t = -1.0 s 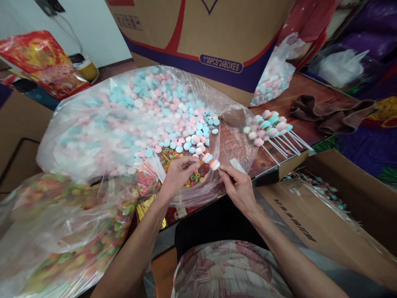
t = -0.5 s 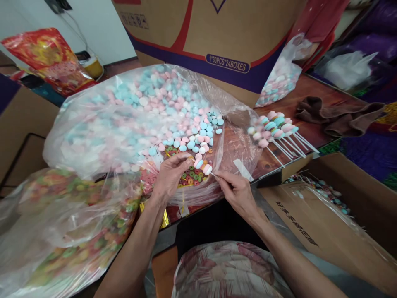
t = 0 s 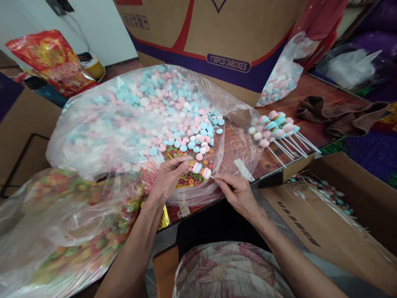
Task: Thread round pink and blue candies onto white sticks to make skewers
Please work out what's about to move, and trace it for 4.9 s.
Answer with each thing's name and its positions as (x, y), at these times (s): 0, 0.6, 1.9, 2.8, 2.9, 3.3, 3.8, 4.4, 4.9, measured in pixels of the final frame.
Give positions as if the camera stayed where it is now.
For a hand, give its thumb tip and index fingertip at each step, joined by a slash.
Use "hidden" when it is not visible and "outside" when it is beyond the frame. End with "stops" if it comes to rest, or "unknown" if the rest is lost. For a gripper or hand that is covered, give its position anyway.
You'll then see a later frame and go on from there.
white stick with pink and blue candies: (203, 171) (207, 176) (210, 168) (211, 168) (211, 168) (210, 169) (207, 173) stops
yellow gummy ring: (190, 163) (198, 173) (203, 160) (203, 160) (203, 160) (203, 161) (198, 166) (197, 165) (200, 165)
round blue candy: hidden hidden hidden (190, 166) (190, 165) (191, 166) (186, 160) (190, 158) (197, 159)
left hand: (190, 163)/(191, 158) (201, 169)/(199, 169) (187, 146)/(194, 141) (188, 165)/(190, 156) (190, 165)/(193, 159) (189, 168)/(194, 162) (189, 164)/(187, 155) (191, 162)/(191, 151) (194, 163)/(198, 154)

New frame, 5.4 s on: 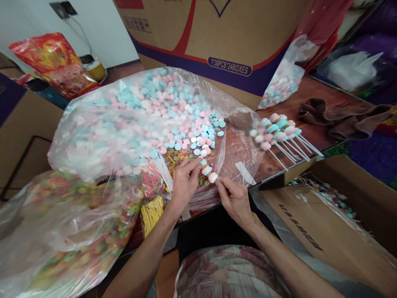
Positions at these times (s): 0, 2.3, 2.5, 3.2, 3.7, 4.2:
white stick with pink and blue candies: (210, 174) (284, 123) stops
round blue candy: (203, 164) (275, 114) stops
white skewer stick: hidden hidden (159, 149) (219, 159) (217, 161) (212, 168)
left hand: (201, 164)/(206, 157) (193, 176)/(198, 165) (189, 162)/(194, 158) (199, 155)/(204, 154) (205, 155)/(201, 158) (204, 160)/(202, 153)
right hand: (219, 181)/(216, 186) (147, 164)/(150, 168) (161, 151)/(163, 157) (223, 167)/(225, 172) (221, 168)/(222, 174) (218, 175)/(215, 179)

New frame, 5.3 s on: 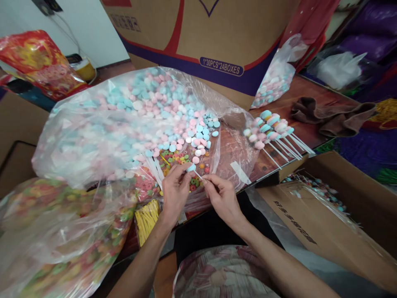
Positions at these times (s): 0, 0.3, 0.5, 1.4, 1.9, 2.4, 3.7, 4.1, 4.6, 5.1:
white skewer stick: (199, 175) (204, 175) (214, 170) (212, 171) (201, 177) (199, 179) (200, 184) (211, 169) stops
round blue candy: (192, 168) (204, 175) (215, 171) (213, 172) (203, 179) (201, 180) (199, 183) (213, 170) stops
orange gummy ring: hidden hidden hidden hidden (185, 171) (187, 170) (195, 179) (209, 166) stops
left hand: (193, 172)/(194, 166) (193, 176)/(198, 168) (189, 165)/(194, 163) (193, 177)/(197, 175) (189, 169)/(186, 164) (189, 168)/(187, 166) (195, 177)/(192, 171) (195, 159)/(198, 157) (200, 153)/(200, 148) (203, 152)/(204, 148)
right hand: (204, 180)/(199, 185) (211, 179)/(211, 188) (221, 176)/(218, 182) (220, 177)/(217, 183) (213, 185)/(208, 190) (210, 185)/(206, 194) (206, 188)/(203, 195) (218, 177)/(216, 184) (220, 175)/(216, 180) (220, 176)/(217, 181)

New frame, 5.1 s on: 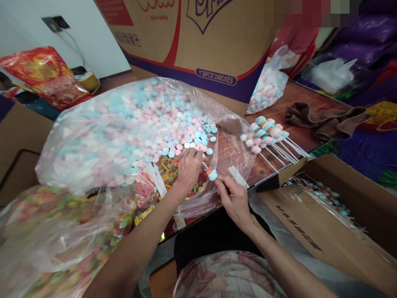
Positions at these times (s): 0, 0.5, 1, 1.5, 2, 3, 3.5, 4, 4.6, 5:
white skewer stick: (211, 172) (211, 173) (210, 175) (201, 178) (200, 180) (203, 171) (203, 174) (203, 173) (199, 178) (194, 180)
round blue candy: (213, 175) (213, 176) (212, 177) (203, 180) (201, 183) (206, 173) (206, 176) (206, 175) (203, 180) (197, 182)
orange gummy ring: (210, 171) (210, 172) (208, 172) (199, 176) (198, 177) (203, 170) (202, 174) (202, 173) (199, 178) (193, 180)
round pink candy: hidden (195, 163) (194, 161) (188, 165) (194, 169) (199, 168) (198, 171) (198, 171) (194, 176) (189, 177)
left hand: (202, 158)/(203, 154) (194, 155)/(197, 151) (194, 163)/(198, 157) (193, 168)/(191, 160) (192, 172)/(197, 165) (151, 195)/(156, 185) (164, 177)/(169, 177) (162, 177)/(166, 174) (181, 174)/(179, 168) (184, 175)/(181, 168)
right hand: (219, 181)/(215, 186) (218, 181)/(216, 186) (217, 181)/(214, 186) (209, 185)/(208, 192) (206, 186)/(211, 197) (212, 179)/(208, 177) (214, 181)/(211, 181) (215, 180)/(211, 182) (211, 183)/(207, 184) (206, 185)/(202, 188)

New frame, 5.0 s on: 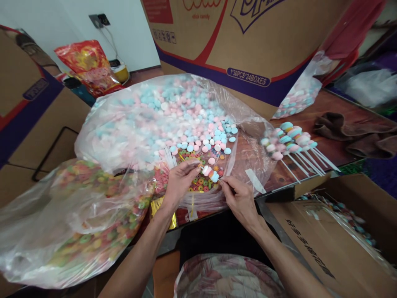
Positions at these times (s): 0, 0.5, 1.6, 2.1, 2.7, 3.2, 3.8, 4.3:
white skewer stick: (212, 174) (211, 176) (240, 162) (238, 164) (226, 169) (224, 170) (226, 170) (232, 166)
round blue candy: (215, 177) (214, 179) (243, 166) (241, 166) (229, 173) (227, 174) (229, 174) (235, 170)
orange gummy ring: (211, 174) (210, 177) (235, 165) (232, 166) (222, 170) (221, 171) (222, 171) (225, 169)
round pink candy: (207, 171) (206, 173) (232, 161) (230, 162) (219, 166) (218, 167) (220, 167) (223, 166)
yellow-orange gummy ring: (200, 165) (202, 170) (227, 158) (226, 158) (215, 163) (214, 164) (217, 164) (222, 163)
round pink candy: hidden hidden hidden (219, 149) (209, 157) (211, 160) (216, 160) (223, 160)
left hand: (204, 168)/(200, 161) (204, 170)/(199, 160) (211, 152)/(217, 143) (214, 151)/(219, 147) (211, 160)/(209, 153) (209, 163)/(213, 158) (215, 162)/(217, 157) (219, 163)/(223, 159)
right hand: (223, 180)/(218, 183) (222, 182)/(219, 188) (244, 174)/(239, 176) (243, 173)/(238, 175) (232, 178)/(226, 181) (230, 178)/(226, 185) (231, 178)/(227, 186) (233, 176)/(227, 182)

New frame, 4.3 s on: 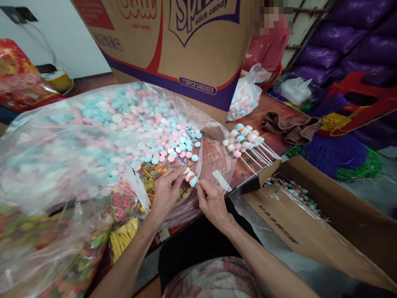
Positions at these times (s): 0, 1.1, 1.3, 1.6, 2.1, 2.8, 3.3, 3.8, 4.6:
white skewer stick: (191, 178) (200, 174) (212, 165) (260, 129) (250, 136) stops
round blue candy: (194, 181) (204, 177) (217, 169) (264, 132) (255, 140) stops
orange gummy ring: (191, 179) (194, 176) (206, 168) hidden hidden hidden hidden hidden hidden
round pink candy: (189, 175) (191, 174) (203, 166) hidden hidden hidden hidden hidden hidden
yellow-orange gummy ring: (187, 173) (188, 172) (199, 164) hidden hidden hidden hidden hidden hidden
round pink candy: (187, 171) (186, 169) (197, 161) (214, 150) (245, 130) stops
white skewer stick: hidden hidden hidden hidden hidden (137, 188) (195, 177) (181, 173) (174, 179)
round blue candy: hidden hidden hidden hidden hidden (129, 169) (150, 161) (155, 162) (151, 168)
left hand: (185, 174)/(188, 169) (184, 174)/(185, 168) (186, 173)/(183, 163) (170, 175)/(168, 170) (128, 186)/(132, 182) (124, 183)/(128, 179) (148, 163)/(151, 161) (152, 165)/(157, 164) (155, 169)/(154, 161)
right hand: (200, 184)/(196, 192) (206, 183)/(200, 188) (222, 176)/(215, 179) (270, 139)/(262, 141) (226, 162)/(224, 162) (150, 201)/(145, 201) (220, 175)/(215, 180) (200, 168)/(195, 174) (183, 180)/(177, 184)

